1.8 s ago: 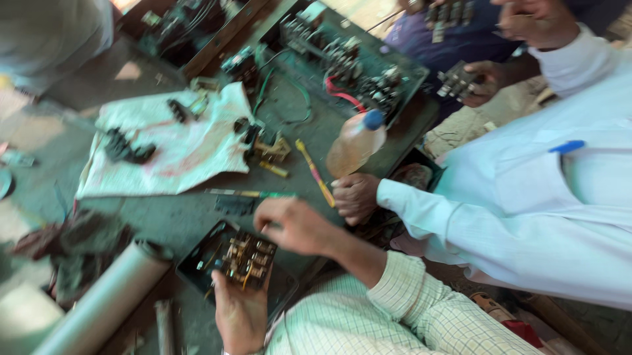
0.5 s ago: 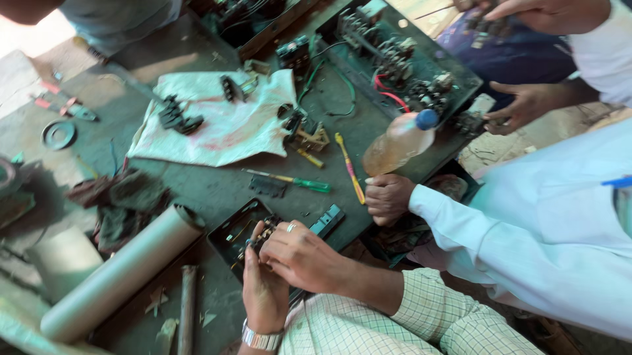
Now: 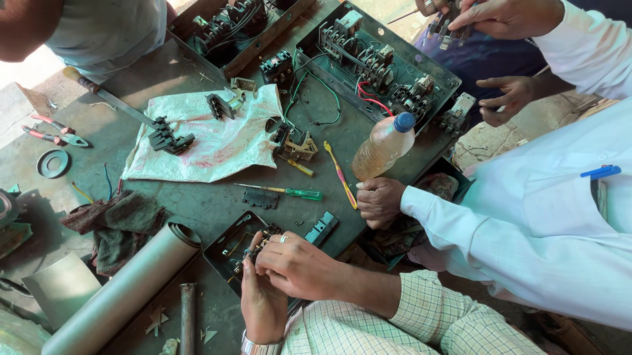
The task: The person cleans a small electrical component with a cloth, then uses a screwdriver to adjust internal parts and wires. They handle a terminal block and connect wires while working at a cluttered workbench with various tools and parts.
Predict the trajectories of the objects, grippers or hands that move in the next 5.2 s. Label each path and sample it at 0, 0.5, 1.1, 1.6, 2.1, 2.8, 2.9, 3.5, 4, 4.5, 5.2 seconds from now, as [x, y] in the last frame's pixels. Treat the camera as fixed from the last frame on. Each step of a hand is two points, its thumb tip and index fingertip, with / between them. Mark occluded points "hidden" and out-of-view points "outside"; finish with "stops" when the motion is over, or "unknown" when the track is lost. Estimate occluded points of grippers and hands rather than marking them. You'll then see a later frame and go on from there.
black contactor block with yellow wire: [259, 247] [258, 247] [258, 248] [263, 262] [270, 264] [255, 274] [257, 275] [262, 270] [261, 268] [269, 271] [288, 248]
dark glossy plastic cover: [321, 229] [321, 229] [321, 229] [321, 229] [320, 238] [323, 248] [323, 251] [272, 273] hidden hidden [286, 263]
left hand: [243, 259]/[260, 234] [242, 261]/[257, 236] [243, 262]/[257, 236] [238, 263]/[254, 238] [234, 272]/[253, 244] [222, 293]/[238, 262] [224, 292]/[240, 261] [240, 286]/[256, 255] [280, 276]/[259, 252] [285, 285]/[269, 265] [281, 274]/[277, 254]
right hand: [267, 276]/[265, 272] [262, 272]/[262, 264] [262, 272]/[263, 263] [276, 254]/[276, 247] [317, 226]/[318, 223] [328, 258]/[333, 230] [328, 263]/[331, 236] [286, 300]/[276, 264] [283, 300]/[273, 261] [295, 277]/[287, 234] [314, 250]/[309, 249]

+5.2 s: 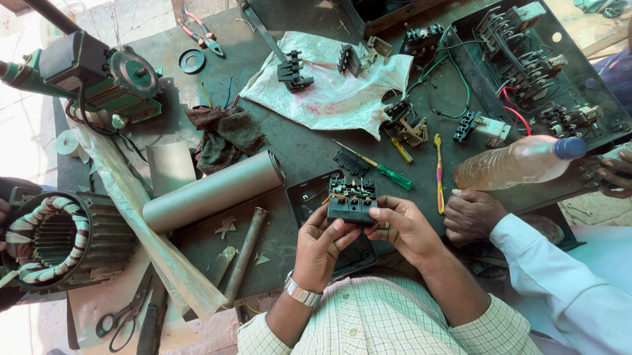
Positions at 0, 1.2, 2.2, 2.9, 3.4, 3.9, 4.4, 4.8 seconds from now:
black contactor block with yellow wire: [352, 199] [344, 202] [320, 208] [339, 207] [344, 215] [338, 223] [339, 225] [342, 226]
flat black notched cover: [351, 163] [351, 163] [368, 163] [405, 210] [401, 207] [351, 215] [351, 220] [354, 222]
green-handled screwdriver: [376, 166] [376, 166] [365, 142] [372, 162] stops
left hand: [339, 220]/[338, 200] [336, 217]/[326, 197] [307, 219]/[303, 201] [325, 214]/[322, 196] [331, 220]/[331, 205] [332, 225]/[331, 210] stops
right hand: [376, 211]/[369, 208] [356, 233]/[356, 213] [368, 178]/[373, 153] [409, 230]/[411, 204] [405, 246]/[408, 209] [368, 250]/[353, 218] [363, 254]/[343, 213] [360, 252]/[339, 194]

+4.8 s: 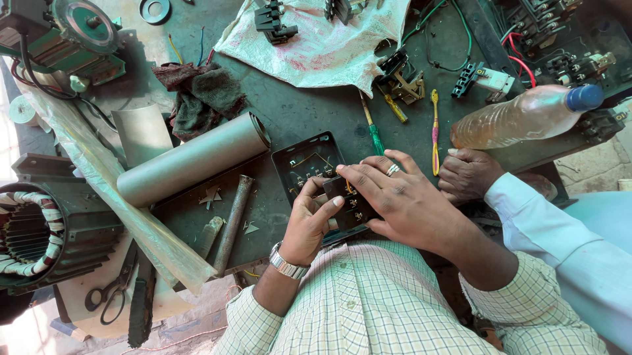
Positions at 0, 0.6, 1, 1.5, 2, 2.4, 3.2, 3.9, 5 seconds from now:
black contactor block with yellow wire: [346, 201] [345, 198] [320, 186] [328, 187] [336, 187] [339, 187] [333, 185] [338, 185] [349, 191]
flat black notched cover: [364, 202] [362, 199] [335, 183] [343, 182] [350, 176] [351, 174] [346, 177] [351, 178] hidden
left hand: [338, 198]/[335, 183] [337, 198]/[335, 182] [305, 186]/[304, 177] [313, 193]/[311, 179] [325, 196]/[324, 182] [329, 199]/[326, 184] [317, 192]/[314, 181] [323, 193]/[319, 181] [342, 198]/[337, 184]
right hand: [366, 227]/[342, 168] [361, 227]/[342, 165] [389, 164]/[386, 144] [368, 166]/[369, 163] [350, 205]/[348, 198] [345, 205]/[341, 196] [384, 166]/[383, 162] [372, 168]/[376, 165] [358, 176]/[356, 167]

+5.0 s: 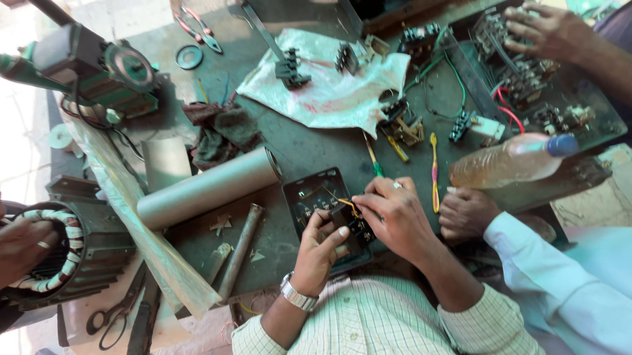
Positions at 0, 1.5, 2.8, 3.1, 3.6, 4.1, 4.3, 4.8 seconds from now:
black contactor block with yellow wire: [351, 222] [338, 210] [329, 210] [325, 212] [335, 214] [332, 215] [331, 216] [326, 215]
flat black notched cover: hidden [350, 206] [342, 203] [337, 203] [347, 207] [344, 203] [342, 203] [334, 201]
yellow-handled screwdriver: [396, 147] [396, 147] [394, 141] [384, 187] [398, 223] [362, 228] [359, 228] [338, 230]
left hand: [345, 228]/[340, 216] [325, 219]/[322, 208] [313, 215]/[319, 201] [306, 218]/[311, 204] [325, 229]/[322, 211] [327, 231]/[319, 215] stops
right hand: [359, 207]/[357, 200] [379, 218]/[380, 213] [394, 149]/[399, 139] [380, 193]/[383, 177] [392, 229]/[420, 203] [356, 234]/[380, 220] [351, 234]/[373, 221] [340, 243]/[341, 218]

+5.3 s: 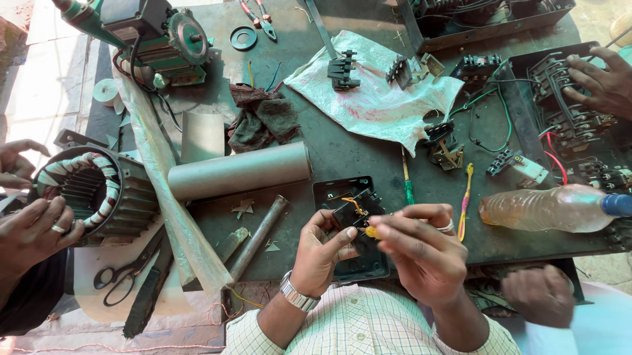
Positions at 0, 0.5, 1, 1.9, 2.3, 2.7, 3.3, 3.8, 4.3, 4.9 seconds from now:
black contactor block with yellow wire: [357, 217] [353, 217] [358, 218] [352, 219] [338, 220] [346, 226] [347, 228] stops
flat black notched cover: [370, 205] [370, 205] [371, 204] [363, 203] [350, 215] [360, 221] [360, 223] [359, 224] stops
yellow-handled screwdriver: [370, 232] [370, 233] [367, 233] [363, 235] [422, 202] [386, 219] [373, 218] [356, 219] [350, 212] [353, 215]
left hand: [352, 229]/[346, 217] [355, 229]/[349, 217] [355, 229]/[349, 217] [349, 231]/[344, 216] [335, 222]/[330, 204] [364, 234]/[345, 212] [367, 236]/[345, 214] stops
right hand: [376, 241]/[378, 224] [377, 237]/[368, 212] [374, 235]/[372, 222] [369, 239]/[366, 220] [438, 201]/[465, 176] [392, 226]/[420, 211] [378, 227]/[398, 212] [374, 229]/[373, 213] [360, 215]/[357, 200] [363, 221]/[355, 198]

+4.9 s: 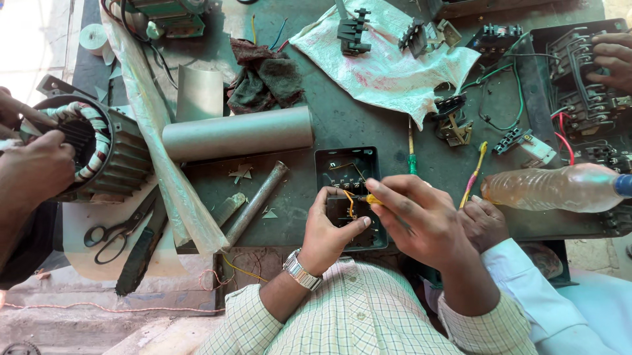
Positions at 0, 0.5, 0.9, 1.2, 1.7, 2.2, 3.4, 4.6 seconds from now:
black contactor block with yellow wire: [348, 213] [349, 210] [348, 210] [348, 210] [344, 207] [348, 202] [342, 200] [335, 193]
flat black notched cover: [361, 209] [365, 208] [363, 209] [363, 207] [360, 204] [363, 198] [357, 195] [357, 191]
yellow-handled screwdriver: [371, 199] [380, 204] [377, 201] [377, 201] [375, 201] [388, 205] [363, 193] [388, 202]
left hand: [369, 220]/[349, 198] [369, 220]/[348, 199] [369, 220]/[348, 199] [368, 220]/[346, 201] [364, 218]/[340, 198] [362, 210]/[338, 189] [357, 207]/[334, 186] [350, 196]/[328, 179]
right hand: [375, 205]/[370, 180] [387, 208]/[392, 190] [387, 207]/[388, 179] [379, 217]/[366, 195] [384, 208]/[386, 188] [401, 220]/[380, 197] [374, 209]/[368, 195] [380, 208]/[373, 187]

